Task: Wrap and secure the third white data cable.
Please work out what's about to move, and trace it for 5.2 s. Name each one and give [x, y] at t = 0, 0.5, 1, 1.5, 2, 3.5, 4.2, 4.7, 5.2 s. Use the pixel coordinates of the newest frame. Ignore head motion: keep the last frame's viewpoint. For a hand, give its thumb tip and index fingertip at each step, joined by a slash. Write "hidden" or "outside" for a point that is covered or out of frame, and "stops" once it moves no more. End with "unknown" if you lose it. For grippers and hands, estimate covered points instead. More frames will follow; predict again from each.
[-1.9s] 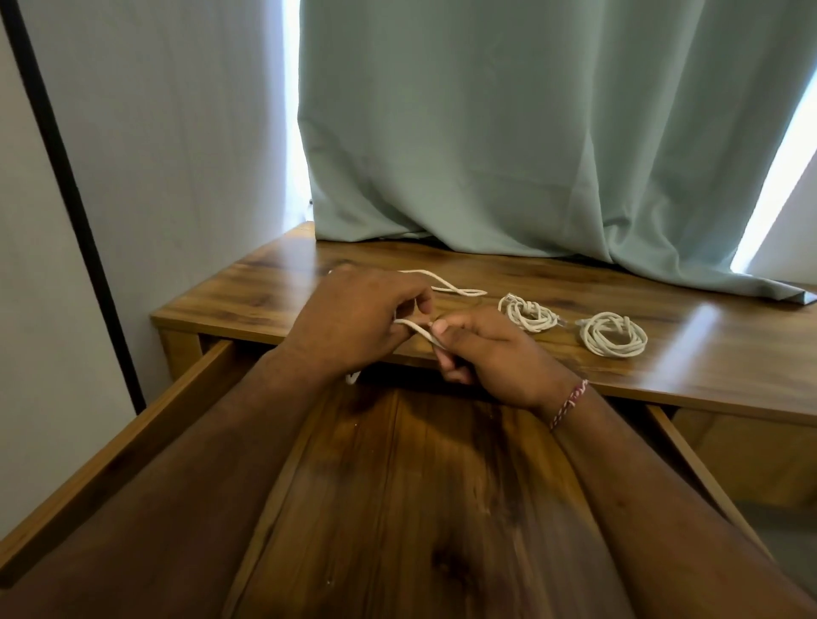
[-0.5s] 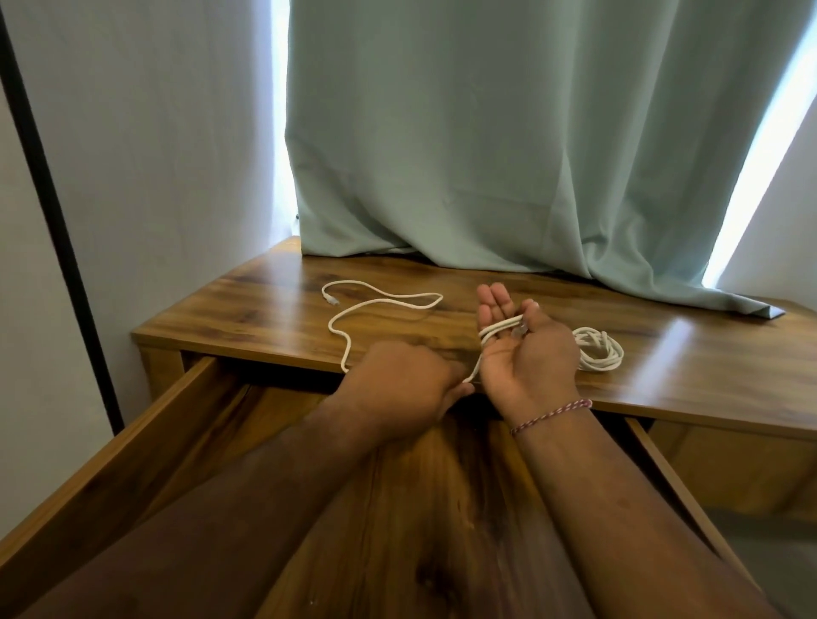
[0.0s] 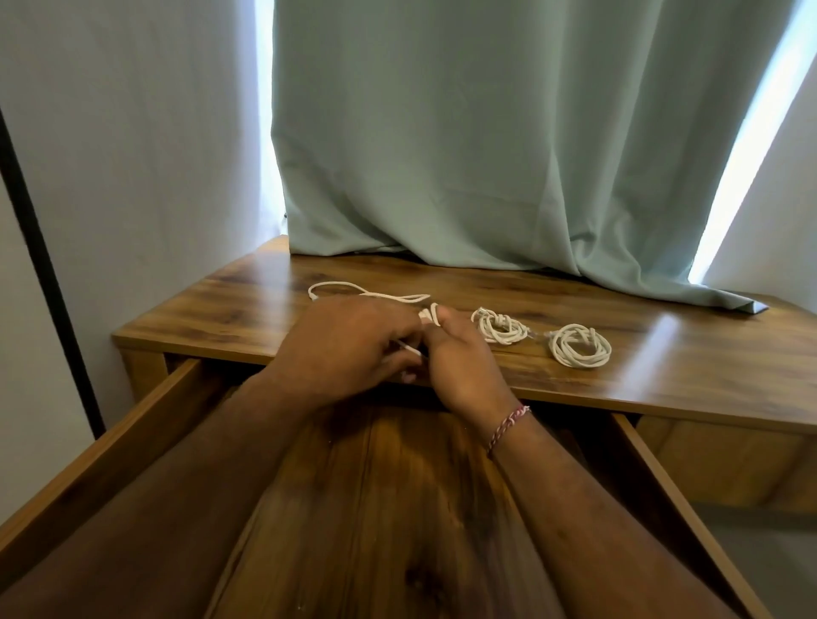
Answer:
white data cable: [421, 319] [398, 328] [409, 337] [474, 320] [453, 297] [487, 328] [441, 338] [451, 308] [473, 302]
left hand: [421, 360]/[408, 347] [396, 328]/[396, 324] [394, 320]/[415, 322] [454, 371]/[437, 382] [426, 343]/[418, 343] [455, 376]/[441, 394] [425, 319]/[392, 324] [395, 316]/[388, 336] [443, 350]/[437, 349]
right hand: [414, 314]/[411, 338] [405, 330]/[398, 359] [424, 314]/[414, 330] [497, 290]/[489, 280] [430, 309]/[436, 308] [517, 295]/[508, 292] [436, 310]/[429, 341] [482, 279]/[458, 291] [454, 301]/[465, 306]

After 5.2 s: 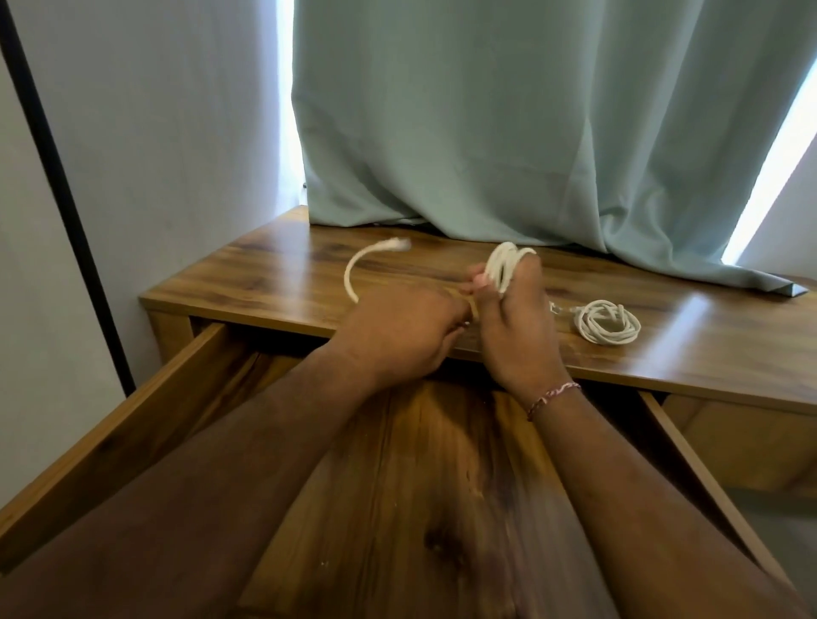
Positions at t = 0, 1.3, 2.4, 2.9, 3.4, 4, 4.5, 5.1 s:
white data cable: [503, 271] [469, 296] [432, 305] [410, 296] [424, 330] [436, 332] [410, 309] [393, 311]
left hand: [470, 319]/[463, 319] [476, 273]/[487, 300] [428, 261]/[436, 287] [410, 237]/[419, 265] [430, 274]/[436, 298] [446, 276]/[443, 297] [421, 262]/[417, 280] [395, 264]/[389, 288]
right hand: [483, 269]/[494, 275] [489, 277]/[469, 285] [436, 307]/[421, 318] [526, 281]/[516, 280] [469, 311]/[450, 317] [413, 328]/[415, 326] [554, 240]/[507, 280] [611, 246]/[566, 283]

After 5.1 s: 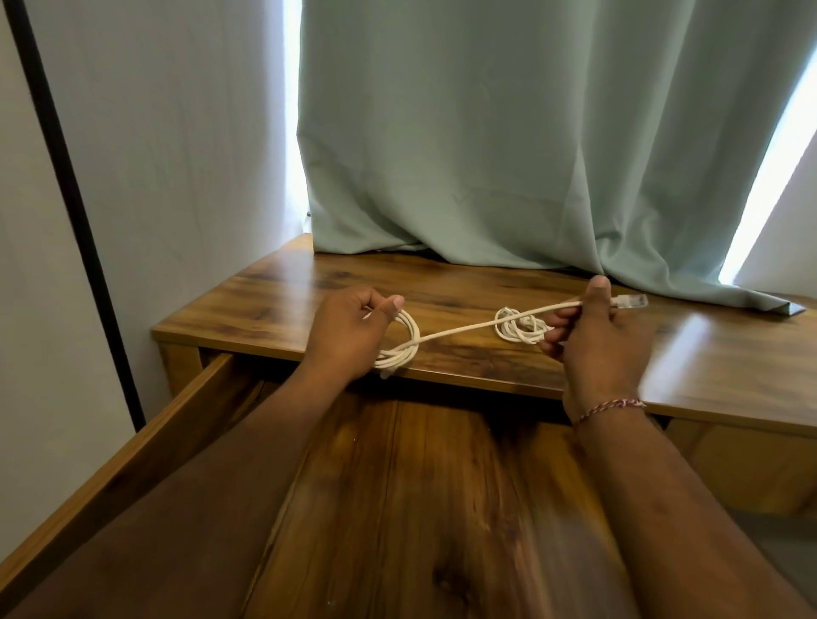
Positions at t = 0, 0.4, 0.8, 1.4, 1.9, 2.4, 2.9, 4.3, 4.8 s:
white data cable: [397, 341] [421, 355] [420, 352] [438, 376] [424, 361] [445, 358] [448, 376] [443, 361] [460, 402]
left hand: [398, 295]/[393, 318] [426, 306]/[418, 333] [416, 297]/[422, 314] [454, 327]/[448, 335] [432, 311]/[428, 328] [457, 316]/[443, 329] [457, 364]/[464, 347] [438, 328]/[443, 344] [466, 367]/[460, 367]
right hand: [606, 276]/[563, 312] [571, 306]/[559, 311] [461, 356]/[445, 345] [454, 335]/[443, 320] [435, 331]/[443, 326] [601, 291]/[596, 286] [481, 352]/[466, 345] [510, 298]/[498, 307] [463, 340]/[444, 332]

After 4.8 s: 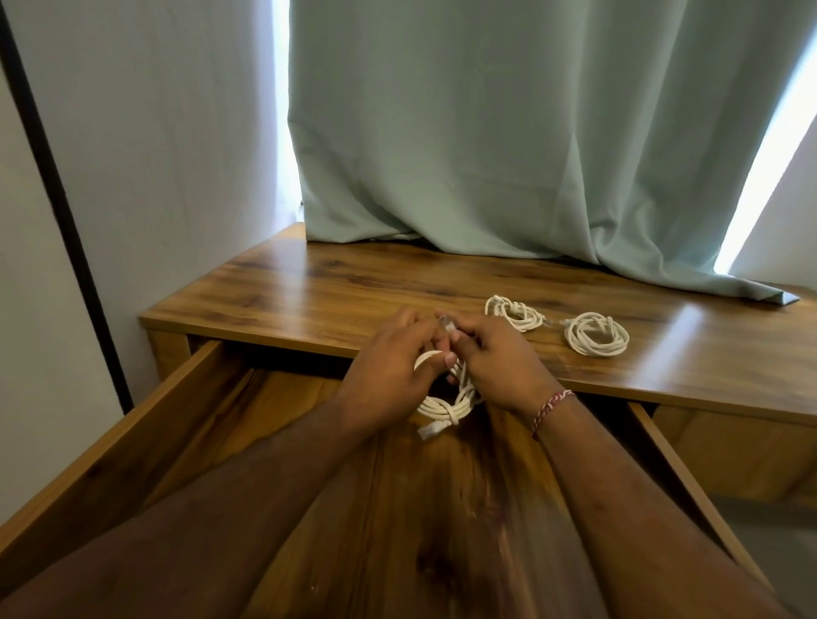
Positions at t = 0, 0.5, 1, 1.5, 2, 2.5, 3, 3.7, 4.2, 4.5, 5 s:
white data cable: [444, 388] [430, 367] [428, 370] [419, 339] [428, 343] [431, 362] [445, 370] [417, 339] [428, 347] [421, 337] [384, 335]
left hand: [450, 353]/[445, 354] [433, 324]/[425, 328] [429, 325]/[427, 342] [412, 302]/[412, 317] [425, 300]/[420, 304] [434, 315]/[424, 321] [440, 316]/[447, 340] [399, 292]/[415, 307] [424, 295]/[430, 328] [415, 290]/[411, 321] [373, 311]/[381, 317]
right hand: [448, 327]/[430, 319] [447, 323]/[434, 328] [439, 338]/[422, 346] [447, 305]/[448, 283] [452, 318]/[457, 288] [462, 341]/[440, 331] [466, 352]/[457, 318] [417, 320]/[427, 290] [431, 313]/[432, 307] [447, 295]/[450, 297] [400, 338]/[419, 301]

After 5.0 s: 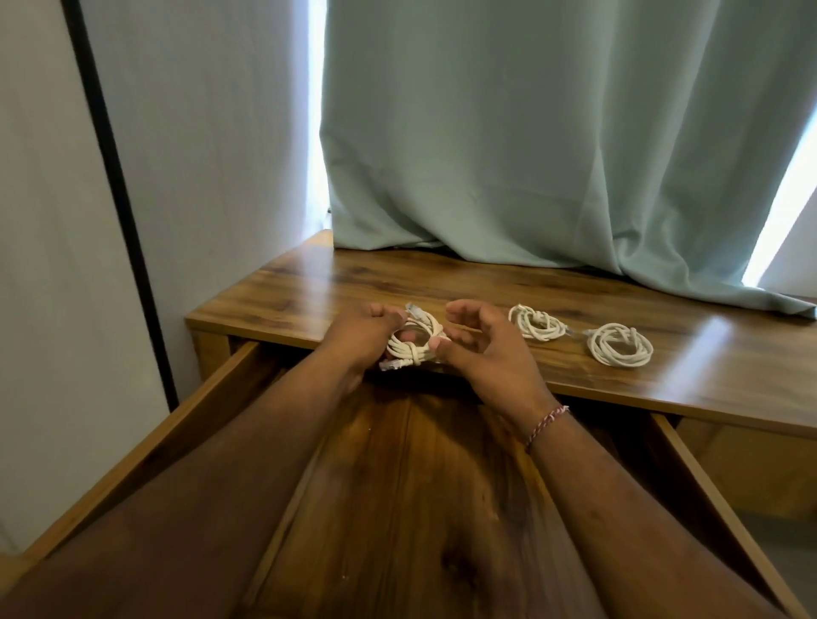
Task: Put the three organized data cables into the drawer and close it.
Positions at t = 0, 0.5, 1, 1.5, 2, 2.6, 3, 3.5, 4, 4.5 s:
white data cable: [415, 340] [335, 394] [317, 434] [315, 439] stops
coiled white data cable: [537, 324] [537, 324] [537, 324] [527, 326] [461, 352] [406, 464] [408, 461] [408, 461] [408, 461] hidden
coiled white data cable: [620, 345] [620, 345] [620, 345] [620, 345] [620, 345] [620, 345] [602, 348] [570, 365] [529, 471] [526, 422]
left hand: [401, 317]/[409, 322] [314, 380]/[324, 377] [306, 416]/[297, 407] [440, 376]/[439, 371] [408, 337]/[414, 347] [386, 444]/[383, 453] [475, 390]/[473, 387] [555, 397]/[579, 343] [503, 479]/[511, 477] [504, 429]/[500, 401]
right hand: [429, 343]/[447, 309] [355, 413]/[353, 375] [353, 437]/[344, 405] [516, 351]/[528, 309] [473, 378]/[471, 357] [425, 487]/[422, 470] [586, 357]/[588, 332] [588, 383]/[586, 382] [536, 504]/[531, 486] [541, 366]/[545, 356]

